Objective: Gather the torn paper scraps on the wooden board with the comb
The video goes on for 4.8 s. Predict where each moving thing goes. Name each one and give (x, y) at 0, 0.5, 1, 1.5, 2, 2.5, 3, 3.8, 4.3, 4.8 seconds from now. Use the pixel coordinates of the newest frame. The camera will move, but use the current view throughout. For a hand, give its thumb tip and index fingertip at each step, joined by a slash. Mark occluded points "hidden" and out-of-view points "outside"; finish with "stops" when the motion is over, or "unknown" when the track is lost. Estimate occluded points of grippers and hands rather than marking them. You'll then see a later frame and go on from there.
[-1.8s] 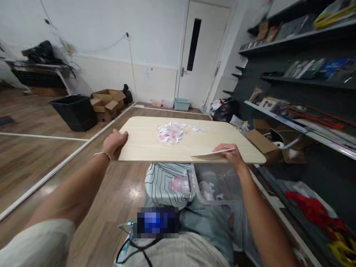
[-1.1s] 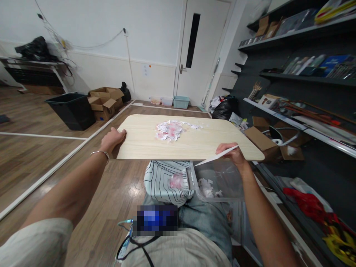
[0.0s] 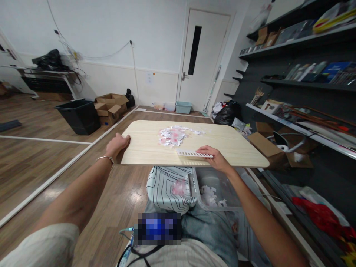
white slotted plastic comb: (195, 155) (198, 156) (197, 158) (200, 164) (200, 153) (198, 158) (197, 157) (200, 164) (199, 163) (200, 161)
right hand: (200, 156)/(195, 154) (203, 155)/(199, 156) (202, 158)/(199, 160) (206, 162)/(201, 162) (205, 154)/(199, 154) (204, 157)/(199, 158) (203, 158)/(197, 157) (207, 162)/(201, 163) (206, 163)/(201, 161) (205, 160)/(203, 161)

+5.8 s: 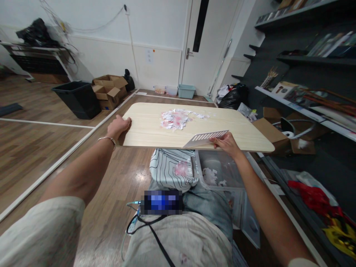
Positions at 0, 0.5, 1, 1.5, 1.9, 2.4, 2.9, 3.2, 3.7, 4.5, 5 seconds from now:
white slotted plastic comb: (205, 139) (205, 139) (204, 139) (204, 138) (204, 130) (202, 138) (197, 135) (195, 140) (200, 136) stops
right hand: (207, 139)/(212, 141) (204, 142)/(210, 141) (204, 141)/(211, 141) (205, 140)/(210, 140) (208, 134)/(208, 134) (203, 142)/(203, 140) (200, 138)/(197, 135) (197, 145)/(196, 141) (204, 137)/(200, 137) (203, 136)/(195, 131) (205, 140)/(198, 136)

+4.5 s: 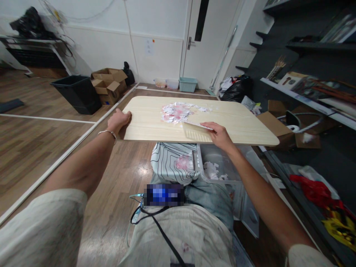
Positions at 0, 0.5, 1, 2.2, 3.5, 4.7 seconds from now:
white slotted plastic comb: (199, 128) (199, 129) (201, 129) (202, 130) (220, 121) (216, 120)
right hand: (205, 130)/(197, 125) (207, 134)/(200, 130) (210, 134)/(203, 129) (211, 136)/(204, 131) (236, 118)/(232, 132) (230, 118)/(224, 122)

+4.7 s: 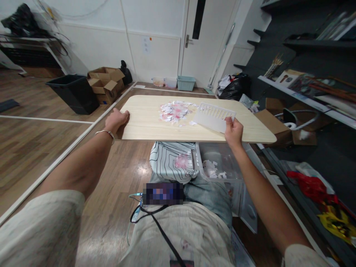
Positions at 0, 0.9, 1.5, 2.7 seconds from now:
left hand: (129, 112)/(117, 111) (128, 112)/(116, 111) (128, 112)/(116, 111) (105, 136)/(106, 140)
right hand: (228, 116)/(222, 121) (212, 125)/(218, 126) (210, 126)/(215, 125) (210, 125)/(213, 124)

